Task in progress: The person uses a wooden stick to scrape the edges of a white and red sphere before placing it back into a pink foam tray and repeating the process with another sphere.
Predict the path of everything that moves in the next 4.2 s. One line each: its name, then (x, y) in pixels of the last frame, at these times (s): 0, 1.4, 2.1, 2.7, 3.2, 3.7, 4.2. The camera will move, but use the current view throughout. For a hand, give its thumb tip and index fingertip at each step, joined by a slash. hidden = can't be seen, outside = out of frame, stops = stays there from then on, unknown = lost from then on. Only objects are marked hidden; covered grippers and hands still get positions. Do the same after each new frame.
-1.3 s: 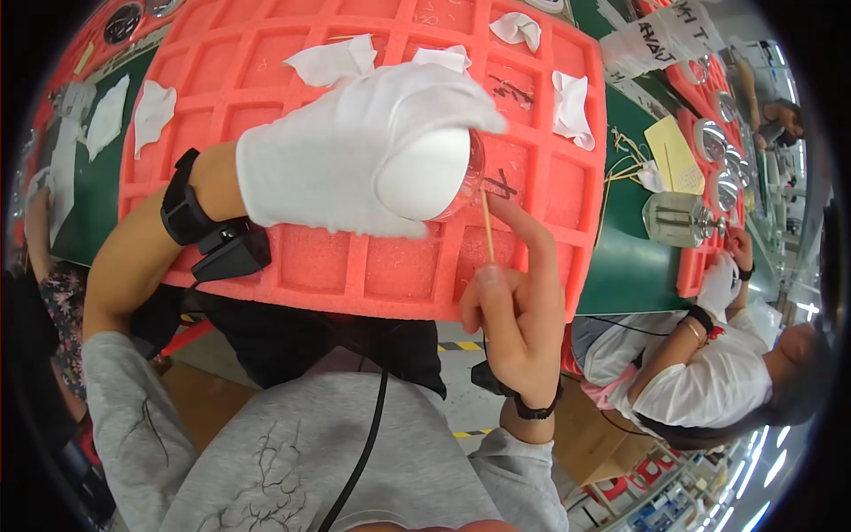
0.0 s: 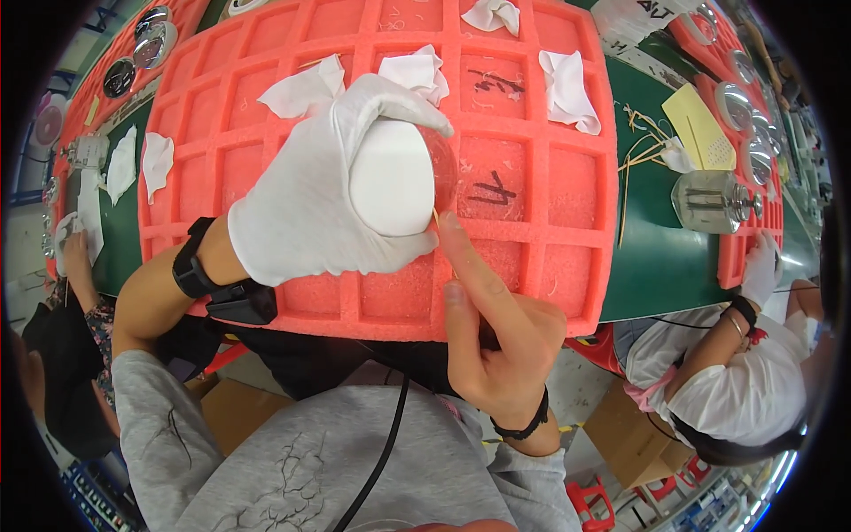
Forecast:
white and red sphere: (403, 176) (385, 150) (391, 181) (405, 190) (404, 182) (402, 176) (379, 150)
thin wooden stick: (440, 231) (471, 219) (471, 219) (447, 246) (442, 244) (442, 239) (428, 224)
left hand: (406, 230)/(441, 134) (420, 189)/(425, 129) (412, 139)/(419, 123) (413, 244)/(450, 152) (412, 230)/(448, 140) (409, 224)/(444, 135) (406, 235)/(421, 108)
right hand: (462, 294)/(452, 219) (479, 275)/(476, 218) (478, 281)/(477, 222) (469, 292)/(454, 246) (468, 298)/(448, 246) (459, 291)/(449, 229) (453, 292)/(441, 231)

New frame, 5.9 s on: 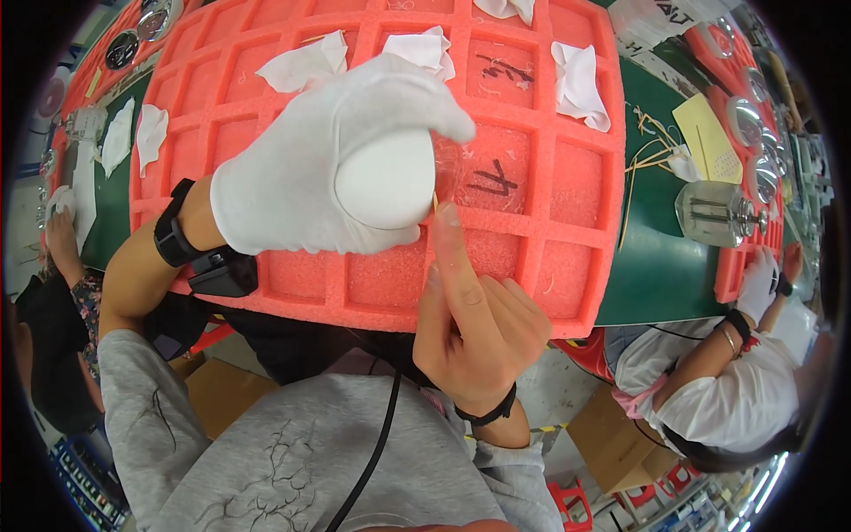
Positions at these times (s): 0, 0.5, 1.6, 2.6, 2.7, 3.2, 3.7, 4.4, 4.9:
white and red sphere: (395, 176) (393, 171) (413, 199) (410, 184) (409, 182) (406, 179) stops
thin wooden stick: (437, 214) (442, 206) (456, 205) (451, 212) (451, 208) (443, 221) (443, 200) (448, 216) (444, 213)
left hand: (403, 210)/(456, 142) (399, 221)/(457, 173) (406, 218)/(462, 179) (401, 210)/(461, 165) (400, 210)/(461, 168) (398, 200)/(457, 164) (404, 202)/(462, 166) (405, 204)/(463, 168) (406, 193)/(464, 159)
right hand: (449, 270)/(445, 211) (453, 263)/(445, 202) (454, 272)/(453, 196) (476, 278)/(453, 212) (476, 280)/(454, 214) (471, 285)/(449, 220) (471, 273)/(449, 200) (463, 280)/(459, 203) (458, 282)/(456, 203)

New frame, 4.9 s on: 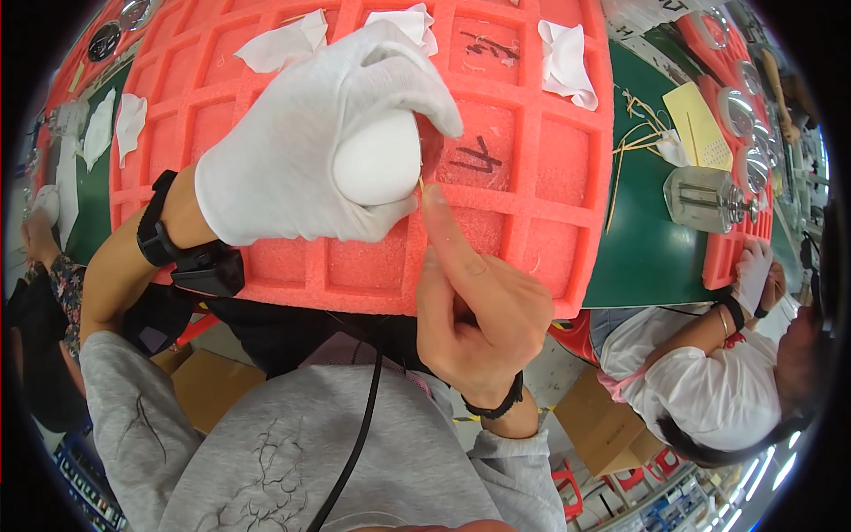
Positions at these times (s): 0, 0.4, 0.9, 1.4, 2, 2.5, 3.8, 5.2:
white and red sphere: (387, 154) (385, 148) (388, 150) (402, 144) (414, 143) hidden (408, 144) (396, 155)
thin wooden stick: (424, 196) (421, 171) (426, 186) (536, 183) (518, 144) (550, 199) (525, 137) (553, 167)
left hand: (385, 176)/(445, 139) (386, 172)/(444, 134) (388, 179)/(440, 139) (397, 186)/(449, 108) (406, 179)/(442, 110) unknown
right hand: (440, 267)/(436, 185) (443, 248)/(423, 171) (454, 252)/(429, 178) (486, 209)/(495, 184) (457, 149)/(464, 153) (472, 167)/(478, 157) (473, 140)/(454, 146) (544, 157)/(529, 175)

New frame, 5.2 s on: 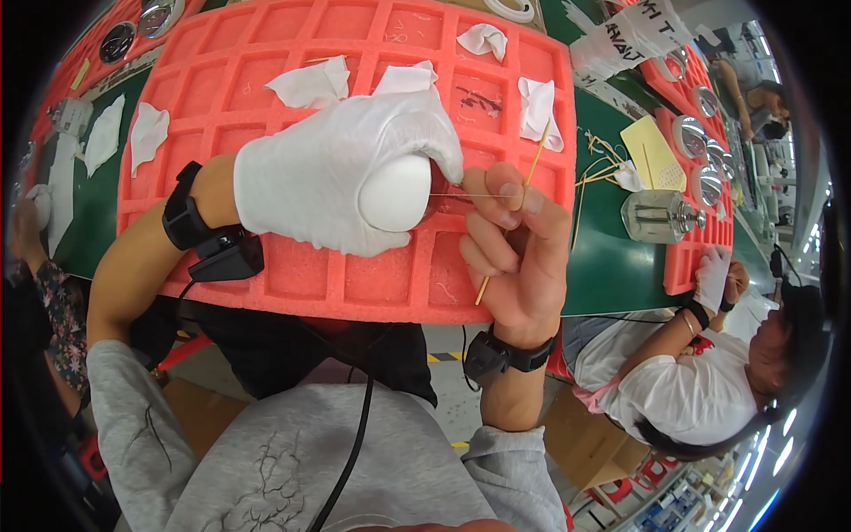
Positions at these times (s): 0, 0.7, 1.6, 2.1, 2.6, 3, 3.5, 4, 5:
white and red sphere: (399, 189) (379, 185) (387, 173) stops
thin wooden stick: (523, 197) (523, 203) (541, 207) (520, 86) (465, 129) (469, 102) (464, 103) (460, 104) (511, 97)
left hand: (393, 222)/(437, 177) (373, 228)/(417, 192) (426, 162)/(428, 161) (418, 142)/(415, 142) (405, 161)/(398, 154) (359, 69)/(346, 71) (695, 528)/(702, 505) (681, 491)/(691, 466) (544, 390)/(560, 345)
right hand: (516, 190)/(505, 204) (516, 212)/(492, 227) (495, 203)/(482, 196) (455, 127)/(448, 113) (420, 170)/(429, 155) (422, 149)/(427, 135) (440, 144)/(440, 134) (424, 137)/(425, 124) (453, 123)/(454, 113)

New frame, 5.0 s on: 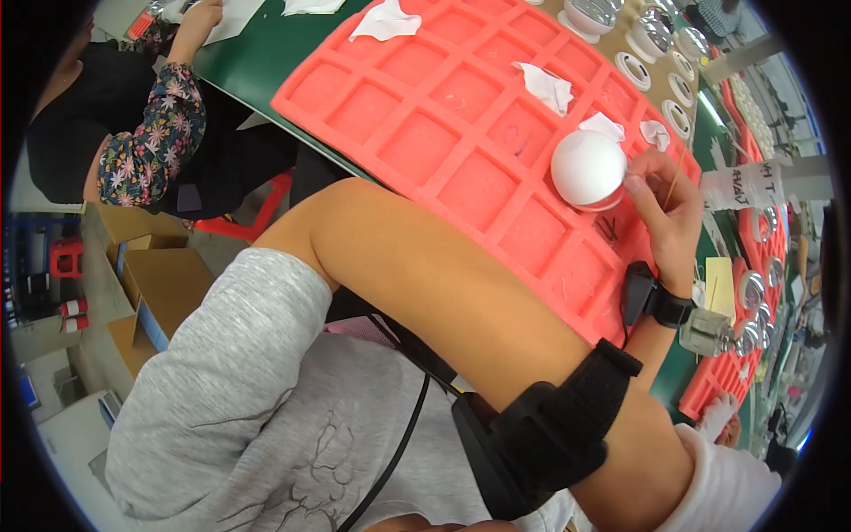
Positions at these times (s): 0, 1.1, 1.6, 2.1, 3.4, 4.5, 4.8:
white and red sphere: (589, 170) (592, 179) (588, 195) (589, 197) (605, 186) (597, 180) (600, 178)
thin wooden stick: (672, 186) (663, 183) (677, 202) (691, 196) (682, 204) (661, 193) (668, 188)
left hand: (664, 351)/(673, 332) (577, 222)/(621, 161) (575, 237)/(618, 183) (569, 231)/(621, 187) (608, 175)/(636, 171) (623, 167)/(620, 158) (620, 163)/(622, 158)
right hand: (629, 181)/(632, 175) (626, 188)/(623, 184) (631, 201)/(631, 190) (649, 198)/(643, 183) (631, 206)/(640, 193) (619, 197)/(617, 190) (629, 187)/(622, 182)

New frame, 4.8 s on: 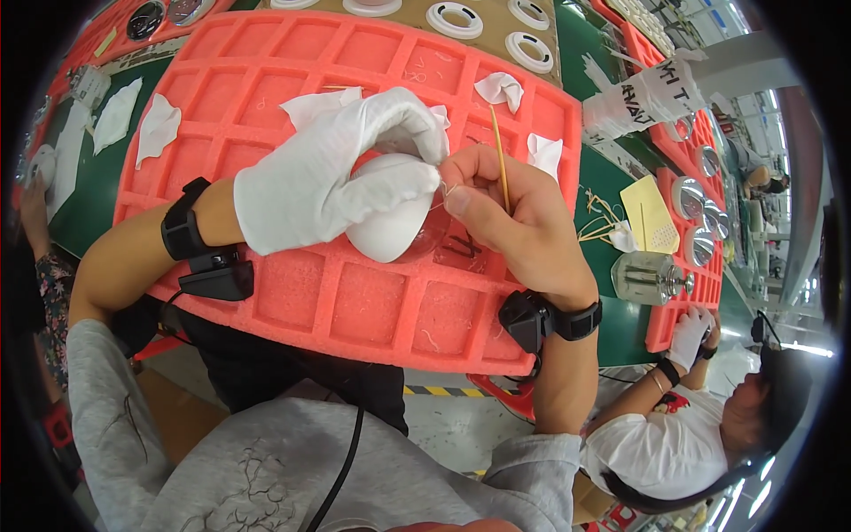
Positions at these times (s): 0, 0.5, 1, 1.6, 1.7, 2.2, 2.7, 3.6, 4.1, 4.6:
white and red sphere: (396, 213) (398, 213) (393, 221) (396, 222) (396, 220) (391, 220) (398, 233) (406, 233) stops
thin wooden stick: (503, 170) (509, 174) (541, 174) (583, 151) (583, 147) (588, 142) (577, 125) (429, 278) (434, 266) (430, 270)
left hand: (417, 178)/(423, 164) (417, 186)/(420, 174) (411, 197)/(422, 188) (407, 191)/(428, 186) (404, 191)/(427, 186) (401, 196)/(424, 188) (396, 271)/(447, 213) (405, 276)/(451, 214) stops
right hand: (442, 200)/(436, 193) (467, 169)/(449, 175) (509, 142)/(496, 154) (534, 124)/(520, 154) (531, 126)/(522, 149) (530, 120)/(533, 153) (570, 115)/(529, 126) (430, 284)/(413, 294) stops

